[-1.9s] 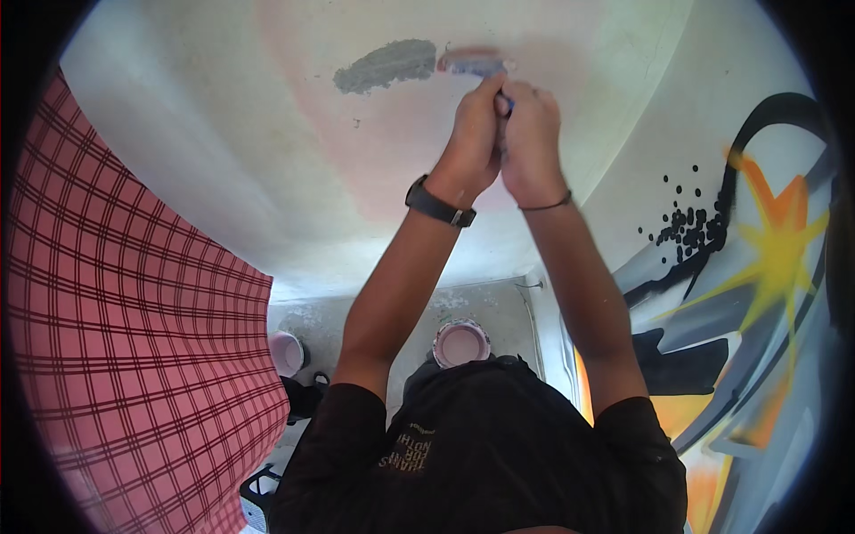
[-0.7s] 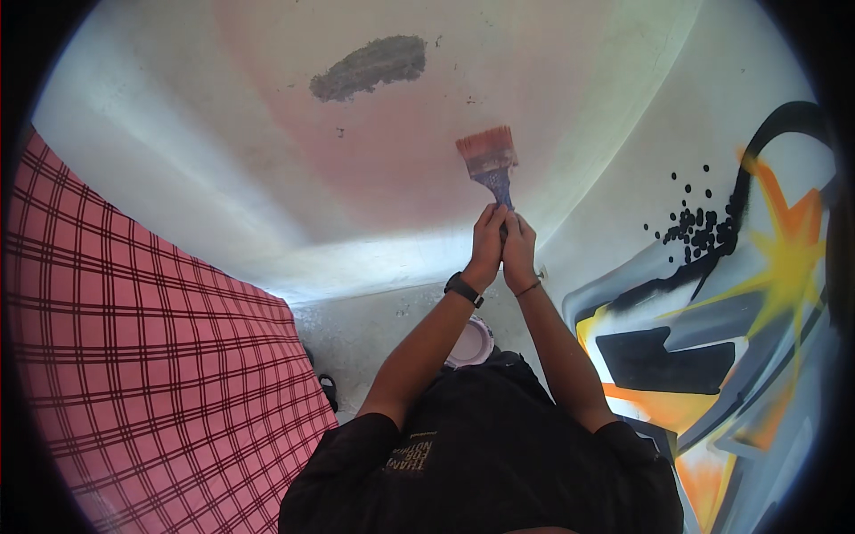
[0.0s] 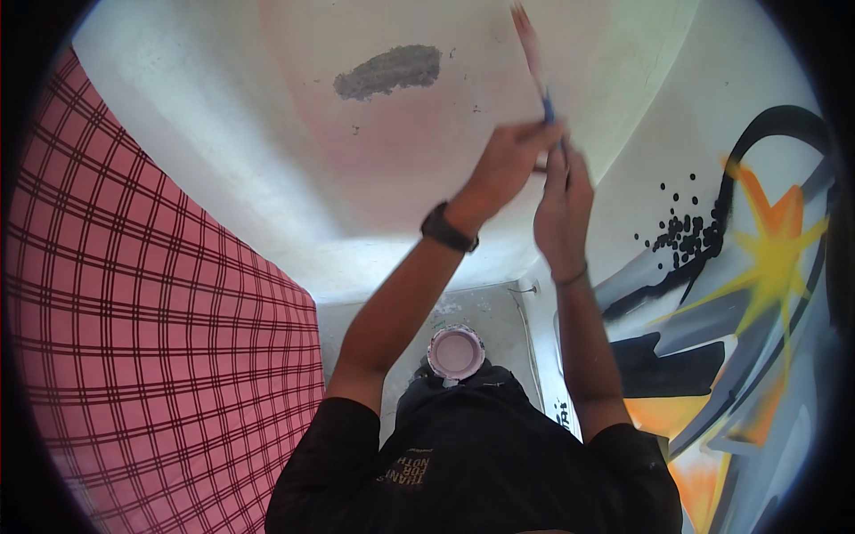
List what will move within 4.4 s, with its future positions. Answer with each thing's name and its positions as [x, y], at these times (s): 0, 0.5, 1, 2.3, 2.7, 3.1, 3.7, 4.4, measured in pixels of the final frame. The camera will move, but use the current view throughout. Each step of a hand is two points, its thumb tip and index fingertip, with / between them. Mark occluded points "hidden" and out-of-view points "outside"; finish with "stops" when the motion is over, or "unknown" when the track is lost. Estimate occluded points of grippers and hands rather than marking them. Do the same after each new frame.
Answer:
wide paintbrush with blue handle and pink bristles: [542, 88] [483, 127] [492, 218] [471, 239] [531, 20] [518, 109] [489, 236] [528, 96]
left hand: [556, 122]/[567, 138] [482, 154]/[502, 166] [492, 237]/[503, 253] [479, 247]/[487, 267] [542, 55]/[548, 90] [527, 142]/[528, 166] [497, 246]/[498, 265] [537, 122]/[541, 148]
right hand: [556, 152]/[553, 131] [484, 177]/[489, 152] [485, 265]/[501, 233] [483, 255]/[479, 252] [543, 81]/[538, 65] [534, 158]/[527, 143] [501, 257]/[494, 252] [544, 139]/[536, 125]

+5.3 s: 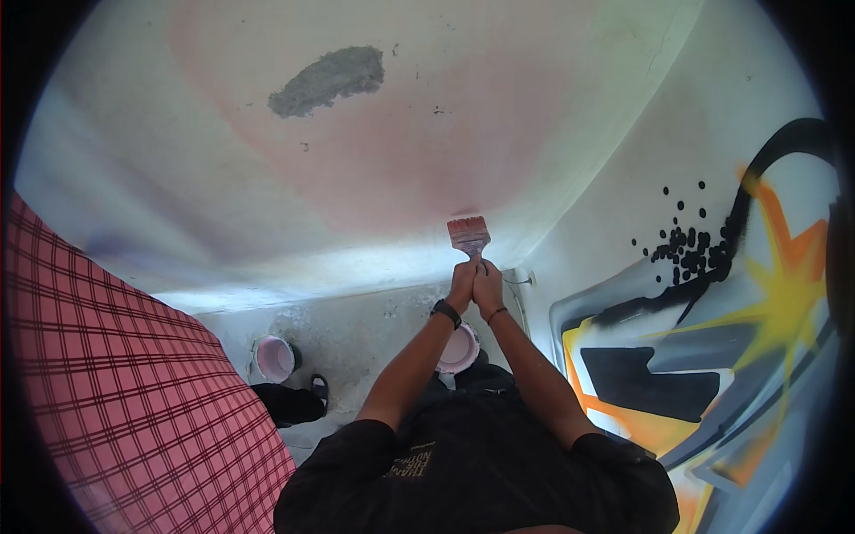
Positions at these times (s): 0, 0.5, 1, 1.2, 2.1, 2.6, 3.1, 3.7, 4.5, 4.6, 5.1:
wide paintbrush with blue handle and pink bristles: [472, 244] [412, 18] [425, 227] [442, 259] [454, 186] [449, 190] [437, 90] [435, 252] [387, 152] [394, 184] [402, 241]
left hand: [477, 254]/[484, 269] [430, 48]/[434, 95] [431, 243]/[439, 258] [447, 261]/[455, 279] [461, 206]/[468, 230] [482, 224]/[490, 241] [440, 113]/[470, 139] [441, 258]/[452, 268] [391, 172]/[402, 194] [398, 199]/[408, 220] [398, 249]/[427, 263]
right hand: [479, 263]/[475, 259] [440, 76]/[425, 59] [435, 252]/[430, 250] [450, 270]/[446, 274] [466, 222]/[459, 214] [464, 260]/[469, 230] [440, 163]/[452, 119] [436, 276]/[441, 260] [390, 208]/[397, 190] [397, 231]/[403, 216] [404, 302]/[399, 273]

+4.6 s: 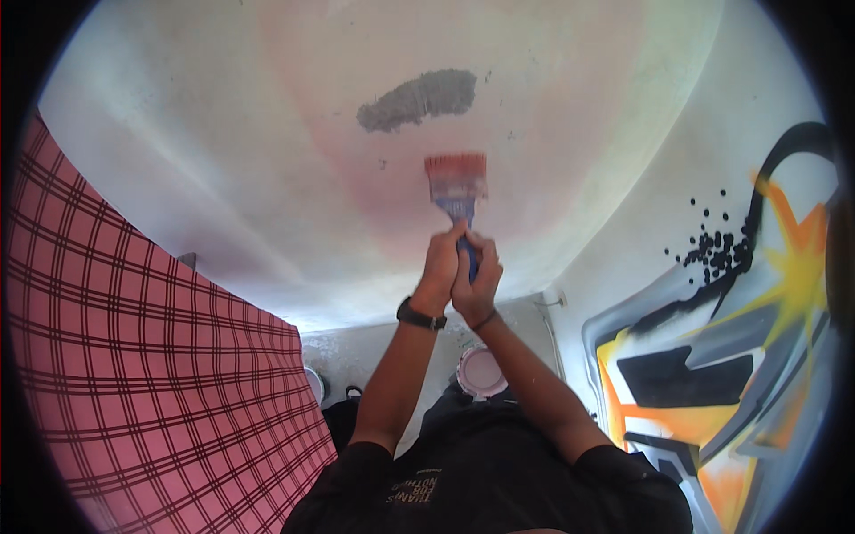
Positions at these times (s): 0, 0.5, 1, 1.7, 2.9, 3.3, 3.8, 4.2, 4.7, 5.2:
wide paintbrush with blue handle and pink bristles: [458, 204] [466, 260] [317, 129] [293, 11] hidden [473, 101] [458, 150] [468, 202] [475, 190] [455, 30]
left hand: [460, 219]/[471, 240] [464, 268]/[490, 281] [360, 201]/[374, 186] [339, 152]/[331, 42] [452, 261]/[446, 251] [460, 199]/[474, 137] [446, 177]/[443, 163] [445, 183]/[448, 171] [448, 189]/[454, 179] [456, 157]/[451, 150]
right hand: [465, 250]/[469, 235] [469, 320]/[466, 291] [326, 249]/[353, 229] [289, 146]/[298, 120] [441, 242]/[443, 252] [524, 153]/[504, 161] [479, 213]/[475, 210] [458, 249]/[464, 252] [458, 191]/[473, 208] [492, 62]/[498, 89]

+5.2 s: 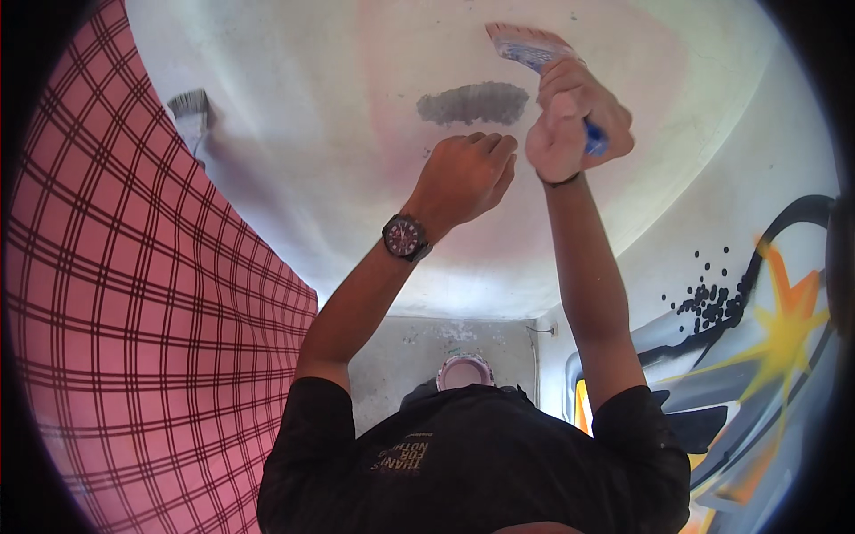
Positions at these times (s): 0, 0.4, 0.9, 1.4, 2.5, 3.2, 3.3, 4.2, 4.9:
wide paintbrush with blue handle and pink bristles: [541, 60] [510, 148] [494, 142] [487, 191] [521, 247] [434, 266] [457, 253] [501, 177] [604, 158]
left hand: [505, 164]/[503, 156] [497, 173]/[501, 152] [485, 178]/[498, 164] [482, 226]/[494, 203] [496, 259]/[504, 261] [445, 269]/[464, 275] [462, 263]/[482, 270] [497, 196]/[503, 219] [624, 182]/[619, 207]
right hand: [563, 92]/[561, 114] [497, 194]/[504, 208] [479, 202]/[488, 213] [478, 251]/[478, 241] [500, 265]/[528, 244] [456, 303]/[460, 266] [471, 302]/[476, 266] [477, 246]/[498, 209] [602, 222]/[613, 193]

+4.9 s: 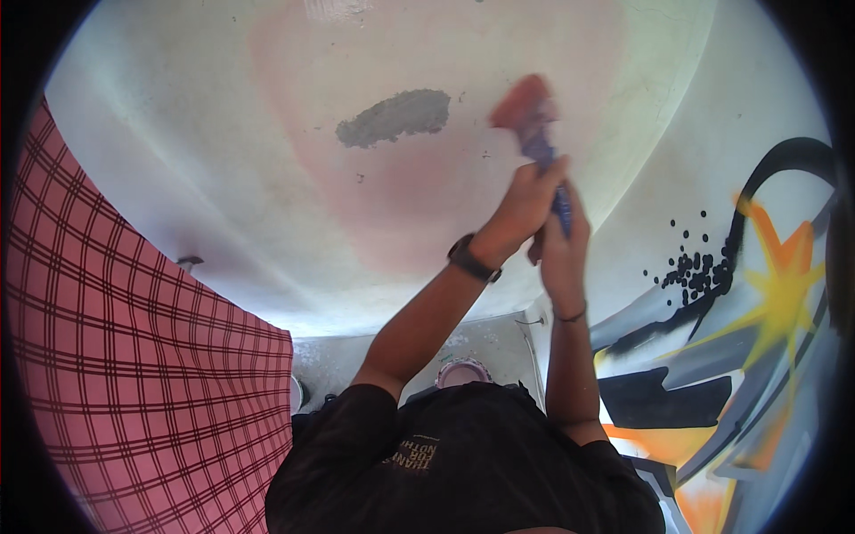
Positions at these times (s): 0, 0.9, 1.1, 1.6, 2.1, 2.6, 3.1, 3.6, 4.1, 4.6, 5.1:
wide paintbrush with blue handle and pink bristles: [536, 139] [318, 173] [400, 156] [619, 116] [322, 99] [365, 64] [643, 64] [371, 44] [284, 83] [619, 55] [454, 90]
left hand: [564, 160]/[564, 190] [340, 181]/[360, 194] [427, 161]/[445, 185] [631, 133]/[626, 159] [318, 133]/[337, 145] [395, 60]/[420, 80] [671, 80]/[672, 112] [372, 55]/[385, 81] [322, 65]/[358, 76] [652, 67]/[651, 95] [445, 104]/[456, 125]
right hand: [546, 211]/[555, 175] [360, 232]/[353, 188] [450, 219]/[438, 178] [607, 161]/[616, 129] [313, 196]/[331, 129] [419, 120]/[408, 80] [658, 123]/[655, 92] [357, 122]/[379, 65] [361, 120]/[342, 73] [640, 111]/[631, 82] [424, 169]/[453, 124]

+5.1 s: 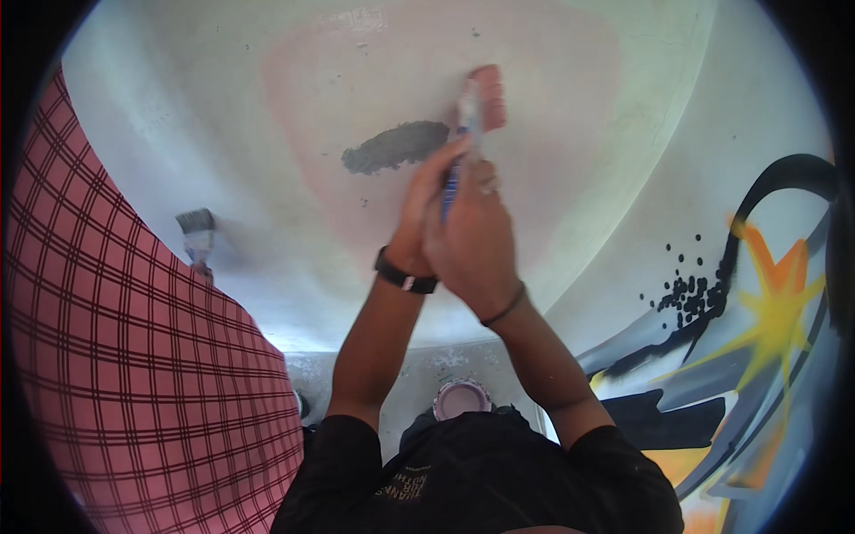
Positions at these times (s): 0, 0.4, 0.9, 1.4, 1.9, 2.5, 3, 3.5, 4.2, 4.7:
wide paintbrush with blue handle and pink bristles: [466, 127] [313, 168] [575, 117] [504, 192] [476, 281] [540, 108] [486, 238] [450, 239] [377, 156] [403, 287]
left hand: [457, 139]/[467, 160] [329, 169]/[340, 183] [594, 126]/[596, 150] [511, 205]/[515, 228] [479, 283]/[480, 294] [564, 115]/[571, 140] [502, 250]/[499, 267] [465, 240]/[461, 259] [393, 167]/[393, 198] [418, 288]/[416, 302]
right hand: [437, 198]/[464, 158] [334, 230]/[335, 193] [586, 174]/[598, 144] [507, 258]/[518, 215] [482, 313]/[485, 290] [553, 181]/[559, 139] [486, 298]/[498, 264] [455, 286]/[460, 250] [399, 256]/[394, 195] [410, 331]/[413, 302]

